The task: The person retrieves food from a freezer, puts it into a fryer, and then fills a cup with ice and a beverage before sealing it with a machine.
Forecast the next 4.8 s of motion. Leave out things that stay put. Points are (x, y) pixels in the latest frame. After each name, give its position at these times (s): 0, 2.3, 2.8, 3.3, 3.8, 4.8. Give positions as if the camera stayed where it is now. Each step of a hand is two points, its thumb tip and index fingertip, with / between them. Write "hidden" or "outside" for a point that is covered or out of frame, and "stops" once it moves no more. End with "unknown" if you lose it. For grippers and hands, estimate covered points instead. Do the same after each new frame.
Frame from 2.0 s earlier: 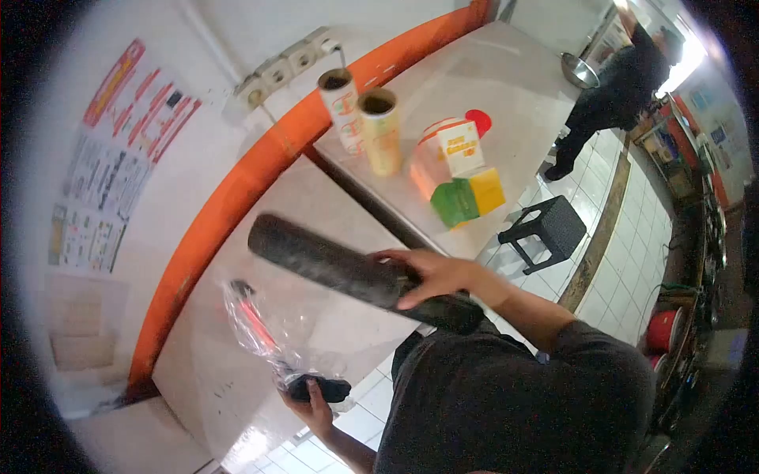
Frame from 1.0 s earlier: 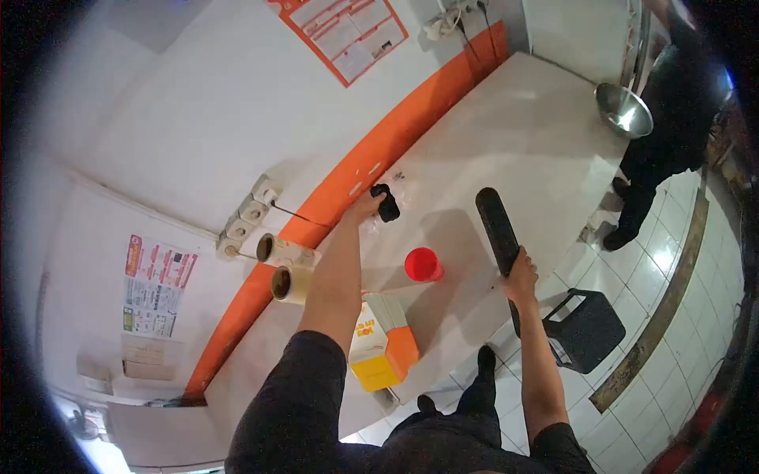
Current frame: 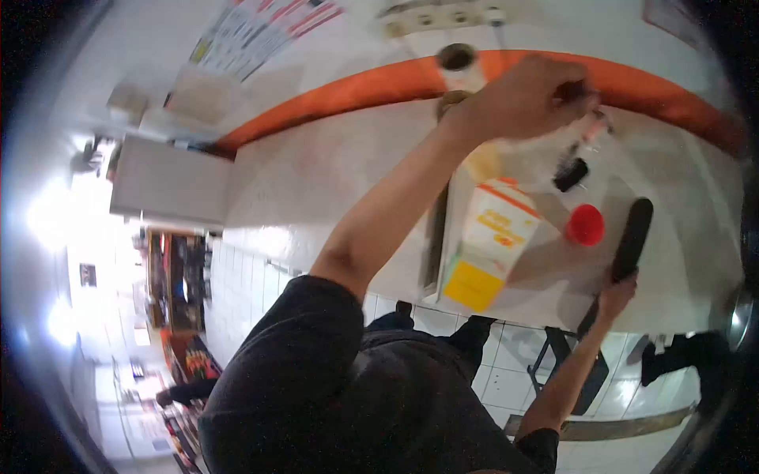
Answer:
long black speaker bar: (624, 263) hidden hidden hidden hidden (613, 279)
white chest freezer lid: (320, 190) hidden (256, 116) (200, 149) (300, 192) (222, 240)
clear plastic food bag: hidden hidden (370, 167) (325, 286) (251, 261) (225, 279)

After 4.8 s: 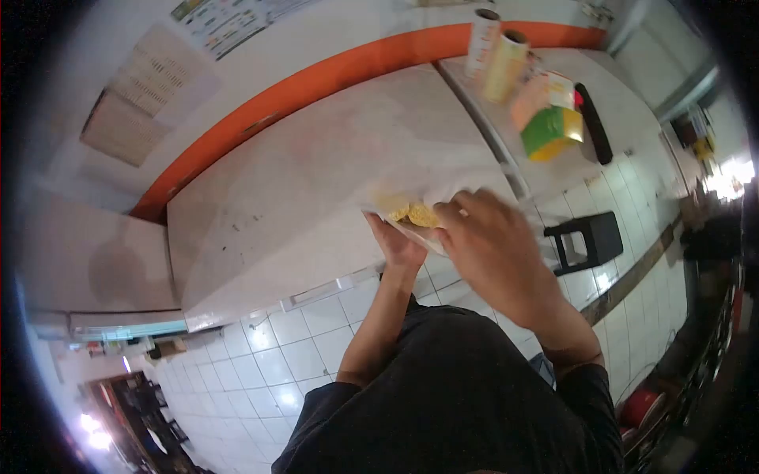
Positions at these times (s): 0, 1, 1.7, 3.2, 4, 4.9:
clear plastic food bag: (409, 213) (642, 274) (674, 341) (719, 330) (731, 320) (736, 318)
left hand: (357, 202)/(391, 172) (628, 244)/(637, 255) (684, 319)/(677, 336) (722, 319)/(717, 328) (733, 315)/(728, 318) (732, 317)/(731, 318)
right hand: (451, 238)/(445, 217) (647, 274)/(642, 260) (676, 334)/(672, 326) (722, 329)/(720, 326) (733, 319)/(731, 316) unknown

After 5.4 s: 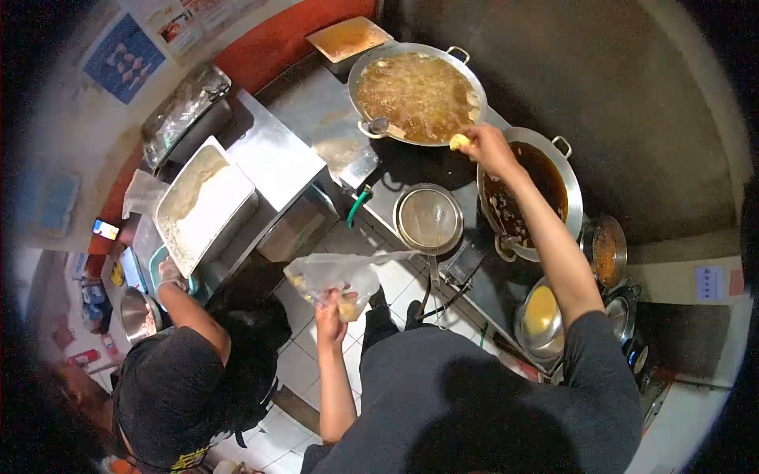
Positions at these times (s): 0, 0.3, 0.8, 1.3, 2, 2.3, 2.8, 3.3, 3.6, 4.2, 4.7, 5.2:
clear plastic food bag: (332, 282) (317, 306) (361, 273) (418, 277) (380, 261) (342, 266) (368, 303) (531, 455) outside outside outside outside
yellow frozen food piece: hidden hidden hidden hidden (406, 273) (437, 157) (444, 155) hidden hidden hidden hidden hidden
left hand: (334, 290)/(337, 282) (318, 312)/(318, 305) (355, 280)/(358, 273) (396, 275)/(410, 275) (349, 266)/(368, 261) (316, 276)/(332, 267) (336, 297)/(354, 288) (508, 449)/(516, 433) outside outside outside outside
right hand: (462, 145)/(462, 129) (435, 129)/(434, 124) (466, 234)/(463, 230) (418, 300)/(409, 288) (422, 278)/(419, 263) (445, 155)/(451, 149) (521, 195)/(525, 181) outside outside outside outside outside

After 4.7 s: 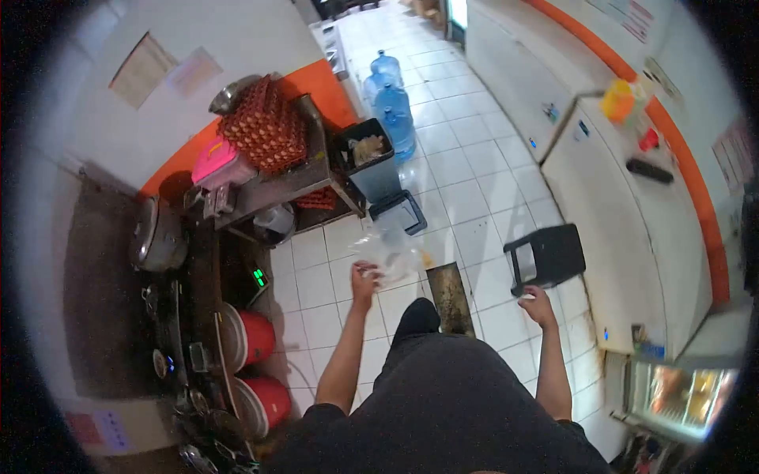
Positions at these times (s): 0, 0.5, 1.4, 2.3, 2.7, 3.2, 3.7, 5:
clear plastic food bag: (391, 254) (352, 147) hidden hidden hidden hidden hidden hidden
left hand: (375, 271)/(368, 261) (347, 157)/(340, 158) (402, 156)/(400, 156) (409, 23)/(408, 27) outside outside outside outside
right hand: (519, 296)/(524, 289) (534, 247)/(537, 248) (443, 49)/(442, 50) (455, 15)/(454, 25) (448, 2)/(449, 6) outside/(443, 2) (417, 5)/(418, 10) outside

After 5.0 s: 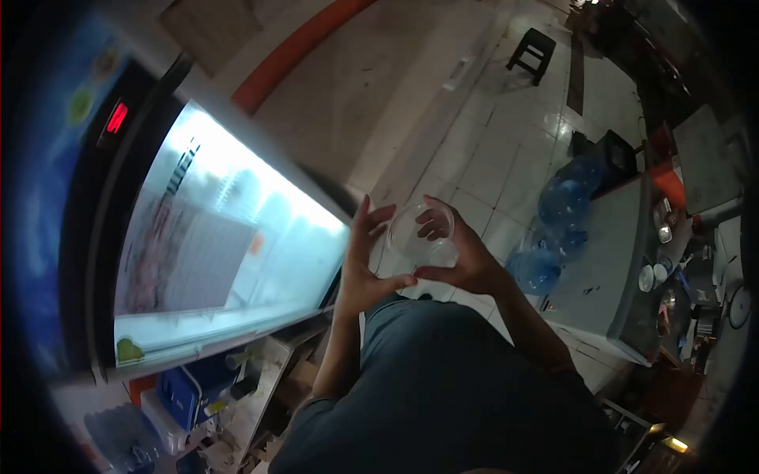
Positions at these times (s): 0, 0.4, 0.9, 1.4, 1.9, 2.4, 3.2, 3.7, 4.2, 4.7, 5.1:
clear plastic cup: (422, 237) (486, 133) (511, 40) (487, 20) (458, 19) outside stops
stack of colorful paper food boxes: outside outside outside outside outside outside outside outside outside outside (487, 1)
left hand: (422, 276)/(371, 195) (505, 140)/(481, 99) (525, 37)/(510, 24) (499, 11)/(486, 9) (469, 14)/(453, 8) outside outside outside outside outside outside
right hand: (419, 275)/(425, 201) (507, 159)/(510, 128) (582, 201)/(583, 208) (551, 63)/(547, 65) outside outside outside outside outside outside outside

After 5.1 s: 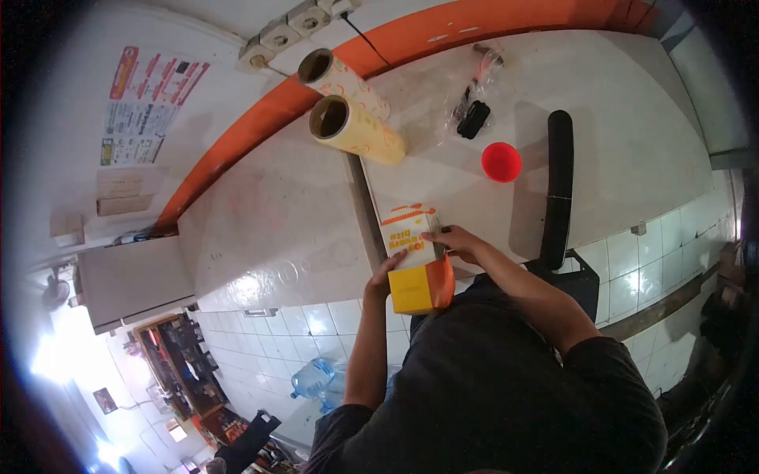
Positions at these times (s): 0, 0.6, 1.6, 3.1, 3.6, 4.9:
stack of colorful paper food boxes: (417, 260) (286, 370) (221, 404) (196, 392) (192, 395) (231, 437)
left hand: (402, 249)/(414, 245) (265, 387)/(257, 361) (211, 410)/(210, 407) (230, 404)/(234, 405) stops
right hand: (423, 234)/(427, 232) (265, 376)/(257, 348) (204, 402)/(200, 400) (187, 389)/(189, 388) (184, 394)/(185, 393) (225, 440)/(226, 438)

